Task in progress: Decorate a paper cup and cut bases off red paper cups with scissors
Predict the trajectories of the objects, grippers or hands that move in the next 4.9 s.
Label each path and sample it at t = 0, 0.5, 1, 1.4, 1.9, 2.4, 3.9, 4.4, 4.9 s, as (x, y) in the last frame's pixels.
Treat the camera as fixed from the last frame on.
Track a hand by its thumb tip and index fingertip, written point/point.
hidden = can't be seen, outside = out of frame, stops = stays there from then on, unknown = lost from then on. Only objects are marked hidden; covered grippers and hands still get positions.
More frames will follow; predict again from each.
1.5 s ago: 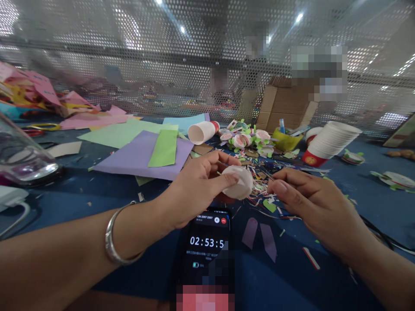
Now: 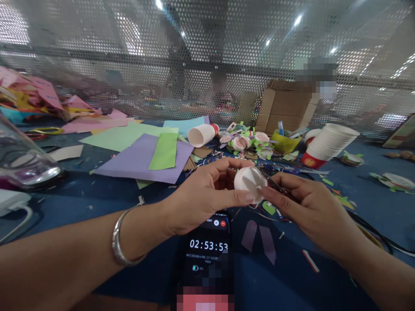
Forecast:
white paper cup base: (250, 184) (249, 184) (245, 181) (247, 184) (244, 180) (235, 177) (242, 189) (238, 182) (236, 182)
small metal scissors: (274, 183) (273, 182) hidden hidden hidden hidden (273, 196) (271, 191) (268, 195)
left hand: (260, 197)/(255, 169) (266, 198)/(253, 172) (259, 209)/(249, 168) (258, 212)/(254, 171) (254, 202)/(255, 167) (240, 173)/(249, 178) (264, 195)/(261, 193) (252, 191)/(241, 178) (250, 191)/(242, 186)
right hand: (259, 189)/(263, 198) (262, 188)/(264, 199) (267, 183)/(271, 202) (266, 186)/(276, 206) (267, 189)/(282, 213) (264, 195)/(284, 218) (256, 203)/(257, 197) (264, 198)/(264, 194) (263, 203)/(261, 198)

